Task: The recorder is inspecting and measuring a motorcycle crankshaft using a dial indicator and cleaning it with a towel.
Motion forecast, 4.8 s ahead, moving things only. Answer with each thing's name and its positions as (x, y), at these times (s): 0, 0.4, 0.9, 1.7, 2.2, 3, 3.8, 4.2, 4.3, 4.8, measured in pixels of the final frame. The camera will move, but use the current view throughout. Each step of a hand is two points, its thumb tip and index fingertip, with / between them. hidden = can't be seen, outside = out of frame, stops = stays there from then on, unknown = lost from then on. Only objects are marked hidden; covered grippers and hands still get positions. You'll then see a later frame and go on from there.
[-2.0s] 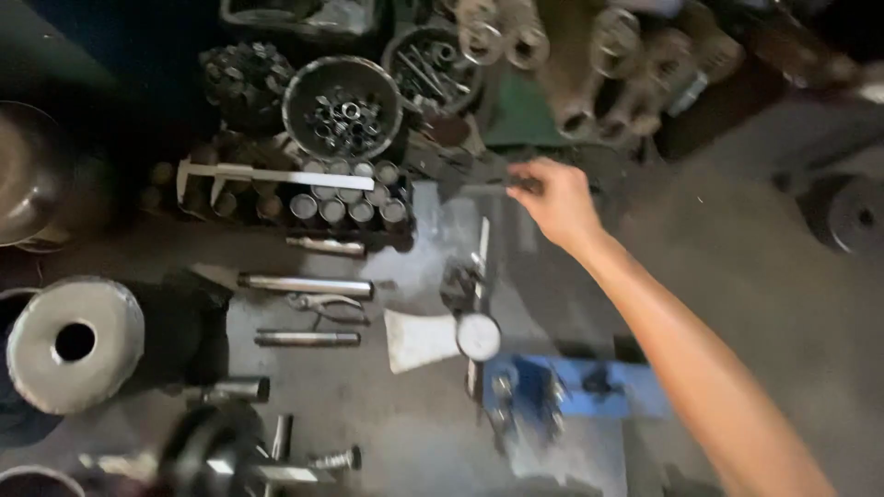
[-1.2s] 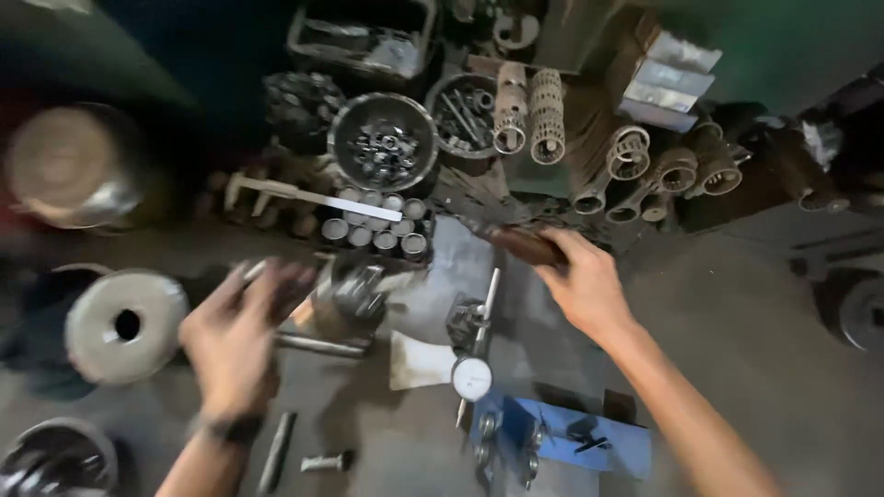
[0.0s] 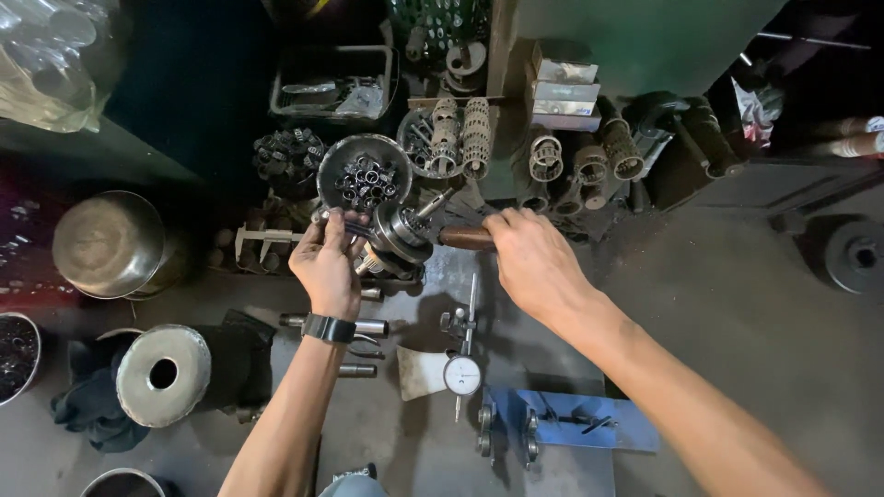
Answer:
steel crankshaft with connecting rod: (398, 235) (395, 237) (336, 282) (251, 442) (123, 387) (130, 376) (120, 378) stops
brown-handled hand tool: (467, 239) (466, 240) (449, 188) stops
small blue bearing box: hidden hidden hidden hidden outside outside outside outside outside (301, 466)
left hand: (335, 213)/(341, 212) (331, 216)/(337, 214) (262, 278)/(271, 270) outside/(114, 479) (12, 405)/(8, 397) (77, 419)/(52, 406) outside outside outside/(294, 479) (336, 493)/(254, 454)
right hand: (508, 250)/(494, 229) (504, 255)/(492, 230) (506, 268)/(519, 236) (458, 406)/(462, 379) outside (236, 469)/(234, 451) outside/(296, 480) outside/(271, 495) outside/(287, 492) (314, 491)/(322, 453)

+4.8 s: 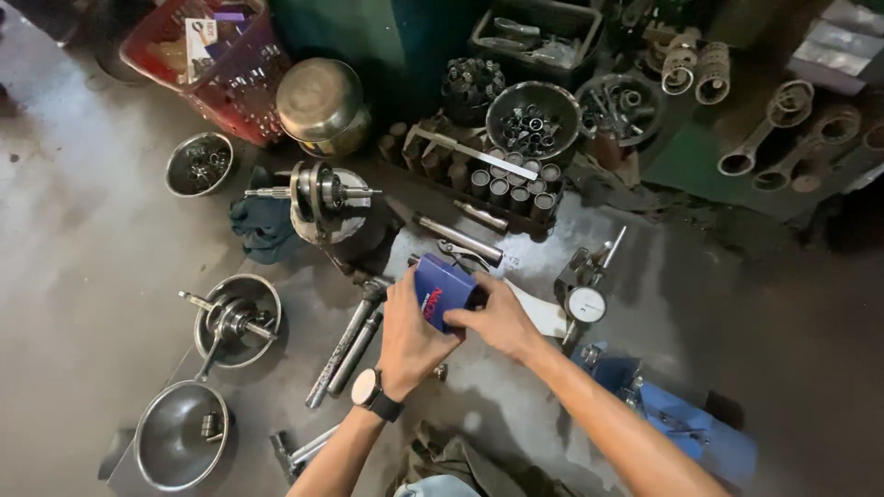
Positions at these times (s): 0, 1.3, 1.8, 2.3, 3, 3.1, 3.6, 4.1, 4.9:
small blue bearing box: (443, 293) (455, 273) (473, 271) (469, 264) (454, 303) (395, 269) (357, 258) stops
steel ball bearing: hidden hidden hidden hidden hidden (483, 300) (461, 297) (461, 315) (450, 282)
clear plastic bearing wrapper: hidden hidden hidden hidden hidden (482, 299) (460, 295) (461, 310) (450, 282)
left hand: (460, 327)/(418, 263) (469, 304)/(432, 250) (474, 311)/(443, 250) (470, 310)/(457, 232) (469, 352)/(458, 309) (442, 338)/(414, 298) (460, 309)/(462, 291) (449, 290)/(458, 289) (431, 251)/(436, 249)
right hand: (448, 314)/(457, 295) (465, 273)/(469, 272) (458, 284)/(468, 254) (512, 250)/(490, 256) (487, 271)/(472, 292) (494, 263)/(487, 284) (476, 285)/(474, 282) (460, 284)/(464, 271) (441, 293)/(452, 271)

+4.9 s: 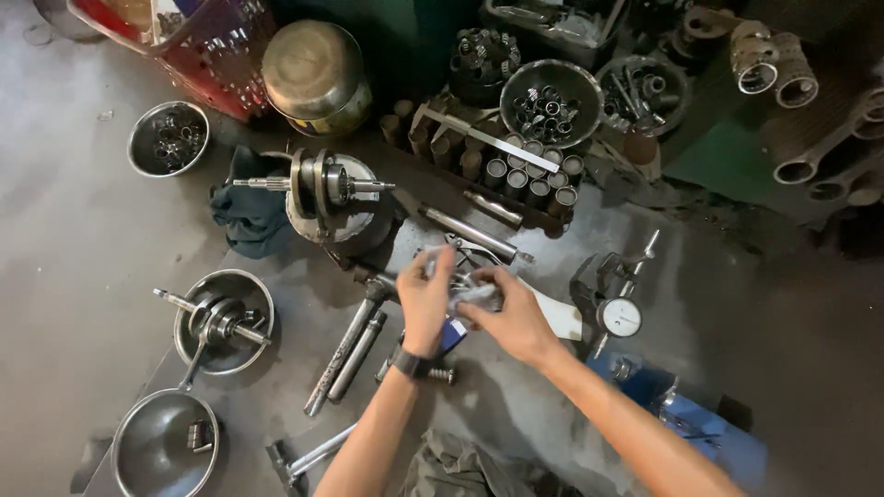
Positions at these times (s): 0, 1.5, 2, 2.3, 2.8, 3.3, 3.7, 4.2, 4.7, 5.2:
steel crankshaft with connecting rod: (315, 184) (315, 184) (315, 184) (315, 184) (315, 184) (315, 184) (315, 184) (304, 177) (426, 263) (762, 490)
small blue bearing box: (452, 334) (452, 318) (455, 312) (469, 320) (364, 237) outside stops
steel ball bearing: (470, 293) (517, 308) (508, 338) (514, 369) (524, 331) (494, 347) (402, 344) (360, 356) (311, 371) (472, 350)
clear plastic bearing wrapper: (470, 293) (501, 275) (469, 288) hidden hidden hidden hidden hidden hidden hidden
left hand: (447, 257)/(451, 254) (457, 343)/(449, 288) (473, 339)/(451, 289) (484, 354)/(479, 302) (331, 267)/(298, 184) (267, 209)/(255, 193) (408, 350)/(429, 337) (357, 424)/(366, 408) (270, 390)/(321, 347) (412, 349)/(496, 321)
right hand: (463, 307)/(473, 282) (501, 280)/(498, 282) (472, 317)/(474, 295) (470, 366)/(485, 342) (509, 295)/(503, 288) (489, 329)/(486, 322) (389, 281)/(391, 271) (283, 203)/(281, 174) (419, 205)/(411, 198) outside

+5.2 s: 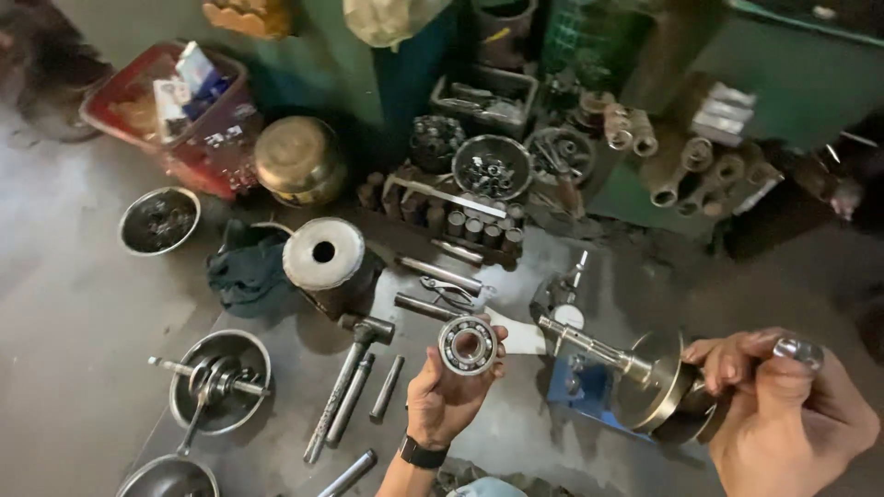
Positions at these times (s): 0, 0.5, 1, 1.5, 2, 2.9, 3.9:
steel crankshaft with connecting rod: (666, 387) (659, 428) (655, 411) (647, 415) (641, 418) (640, 423) (682, 406)
steel ball bearing: (467, 345) (503, 337) (580, 382) (586, 398) (582, 402) (577, 408) (680, 391)
left hand: (422, 348)/(481, 323) (477, 352)/(499, 309) (576, 416)/(568, 352) (587, 437)/(578, 366) (584, 443)/(573, 370) (576, 450)/(568, 378) (594, 431)/(599, 354)
right hand: (774, 357)/(738, 366) (741, 397)/(709, 386) (737, 377)/(704, 364) (700, 366)/(673, 364) (693, 363)/(668, 364) (686, 368)/(662, 368) (798, 388)/(742, 367)

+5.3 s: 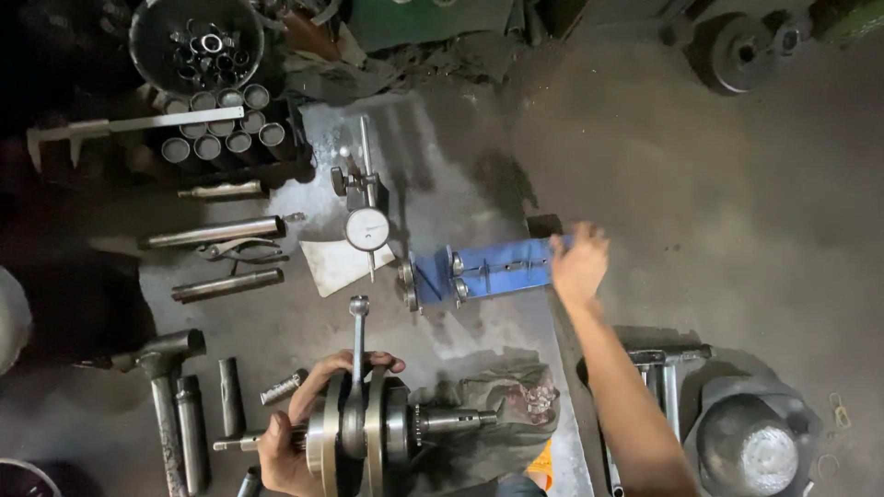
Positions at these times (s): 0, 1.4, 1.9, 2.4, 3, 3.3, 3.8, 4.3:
steel crankshaft with connecting rod: (356, 428) (352, 443) (350, 445) (334, 450) (324, 491) (358, 474) (341, 442) (363, 418)
steel ball bearing: (316, 439) (313, 450) (313, 450) (295, 454) (308, 479) (314, 492) (322, 457) (328, 426)
olive-grey towel: (483, 421) (483, 421) (483, 421) (482, 426) (480, 431) (492, 416) (447, 423) (447, 423)
left hand: (276, 412)/(363, 369) (274, 421)/(355, 379) (272, 427)/(355, 377) (256, 432)/(340, 379) (226, 494)/(314, 402) (258, 486)/(338, 398) (260, 435)/(341, 372) (282, 413)/(350, 351)
right hand: (550, 249)/(558, 237) (545, 326)/(562, 318) unknown

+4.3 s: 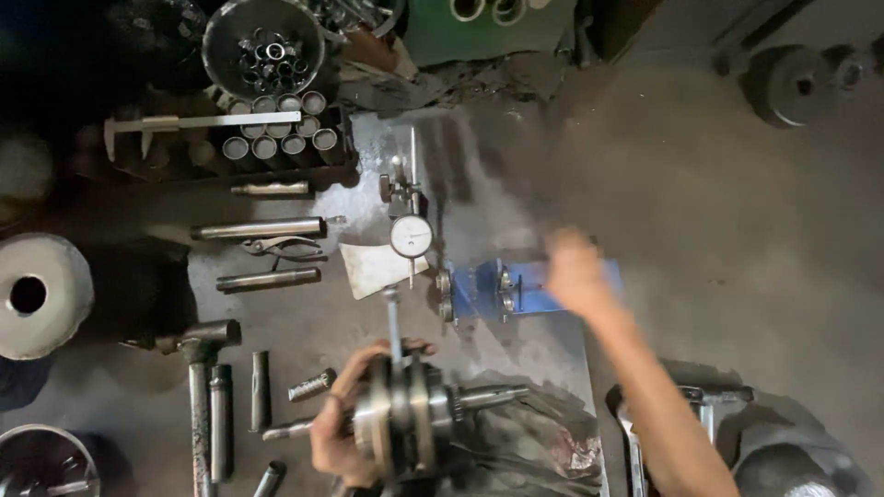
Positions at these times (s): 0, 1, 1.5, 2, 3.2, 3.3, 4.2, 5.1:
steel crankshaft with connecting rod: (401, 417) (490, 294) (484, 292) (482, 297) (485, 300) (486, 299) (482, 299) (477, 297)
steel ball bearing: (367, 421) (464, 295) (460, 293) (456, 298) (460, 301) (461, 300) (458, 301) (451, 299)
left hand: (326, 403)/(391, 350) (439, 304)/(443, 309) (434, 303)/(440, 307) (446, 323)/(434, 293) (461, 327)/(451, 300) (462, 327)/(451, 299) (459, 328)/(450, 301) (435, 307)/(436, 283)
right hand: (529, 283)/(538, 239) (509, 262)/(492, 266) (490, 270)/(477, 274) (588, 262)/(580, 269) (549, 304)/(545, 291) (547, 310)/(546, 286) (550, 293)/(545, 285) (530, 301)/(520, 275)

